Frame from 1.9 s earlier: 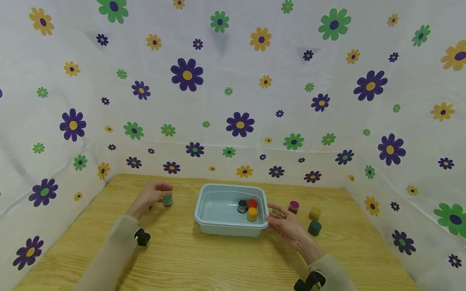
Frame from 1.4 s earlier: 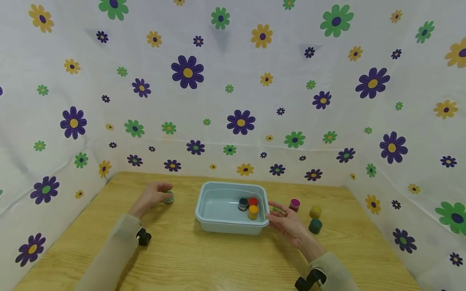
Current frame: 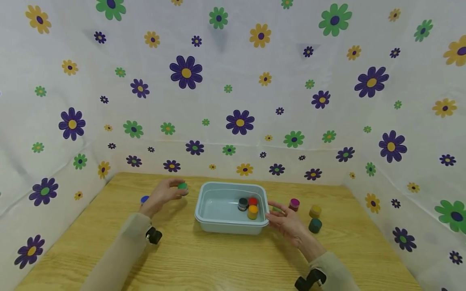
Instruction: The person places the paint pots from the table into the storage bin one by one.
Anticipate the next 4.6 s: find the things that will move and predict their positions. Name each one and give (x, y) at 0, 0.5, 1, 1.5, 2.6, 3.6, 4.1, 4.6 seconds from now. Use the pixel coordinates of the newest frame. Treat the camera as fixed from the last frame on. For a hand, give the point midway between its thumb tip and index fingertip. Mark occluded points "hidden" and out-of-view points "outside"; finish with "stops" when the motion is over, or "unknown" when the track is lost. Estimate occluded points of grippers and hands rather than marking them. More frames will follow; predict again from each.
green paint pot: (183, 188) (191, 183) (205, 185) (219, 193) (236, 205) (241, 211) stops
left hand: (189, 185) (198, 181) (211, 183) (225, 192) (240, 204) (245, 209) stops

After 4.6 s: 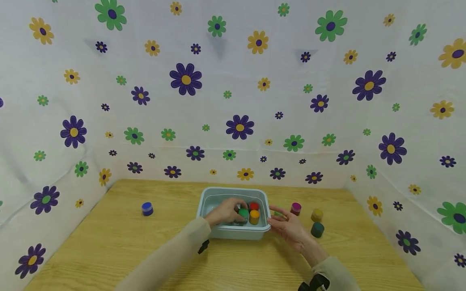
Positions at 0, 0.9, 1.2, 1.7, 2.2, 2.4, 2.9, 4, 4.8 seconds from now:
left hand: (247, 213) (248, 212) (248, 212) (248, 212) (241, 204) (237, 197) (214, 192) (163, 193) (156, 204)

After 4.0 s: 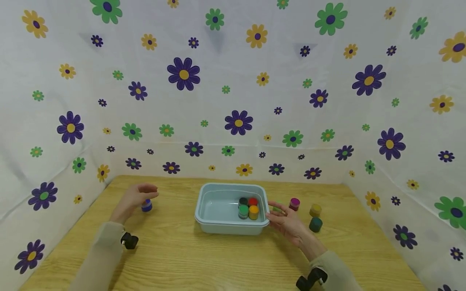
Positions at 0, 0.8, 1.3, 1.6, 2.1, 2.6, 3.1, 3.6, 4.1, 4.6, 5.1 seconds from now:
blue paint pot: (146, 205) (146, 204) (149, 203) (156, 201) (173, 192) (188, 186) (202, 185) (215, 189) (222, 191) (229, 198) (230, 202)
left hand: (162, 189) (155, 200) (158, 201) (164, 197) (179, 189) (194, 183) (208, 182) (220, 186) (227, 189) (233, 196) (235, 201)

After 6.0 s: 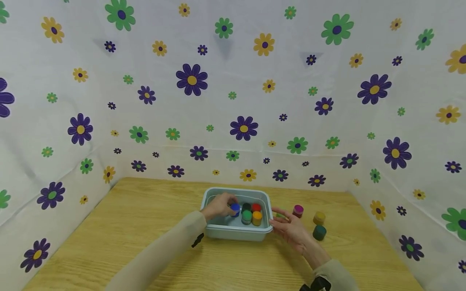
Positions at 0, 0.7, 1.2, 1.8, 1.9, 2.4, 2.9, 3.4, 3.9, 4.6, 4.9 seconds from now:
left hand: (239, 207) (239, 205) (237, 203) (238, 197) (239, 197) (231, 192) (209, 192) (205, 197) stops
right hand: (272, 211) (272, 211) (272, 211) (272, 211) (272, 211) (272, 211) (272, 212) (279, 210) (284, 208) (291, 222) (290, 226)

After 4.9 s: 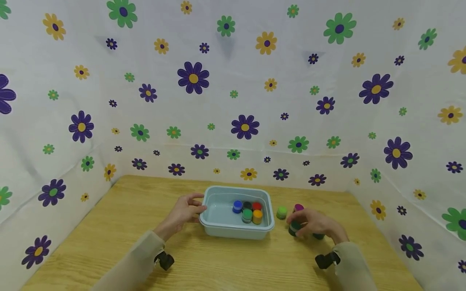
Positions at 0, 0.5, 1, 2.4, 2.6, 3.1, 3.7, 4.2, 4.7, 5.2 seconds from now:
dark green paint pot: (295, 228) (294, 223) (289, 215) (263, 201) (256, 201) (245, 202) (238, 208) (237, 211) stops
right hand: (291, 225) (288, 222) (286, 211) (261, 199) (254, 199) (242, 200) (235, 205) (235, 209) stops

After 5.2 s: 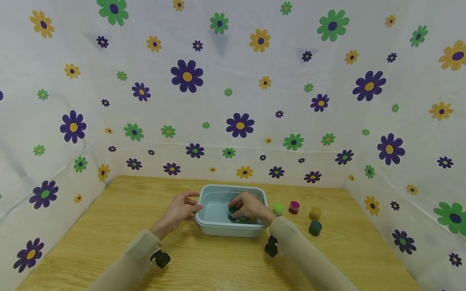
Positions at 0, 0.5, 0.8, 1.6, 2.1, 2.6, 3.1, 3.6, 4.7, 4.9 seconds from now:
lime green paint pot: (278, 209) (278, 209) (278, 209) (278, 209) (278, 209) (278, 210) (275, 208) (272, 198) (258, 191) (253, 192)
right hand: (232, 209) (235, 200) (241, 194) (266, 194) (272, 202) (273, 207) (271, 205) (269, 194) (255, 188) (249, 191)

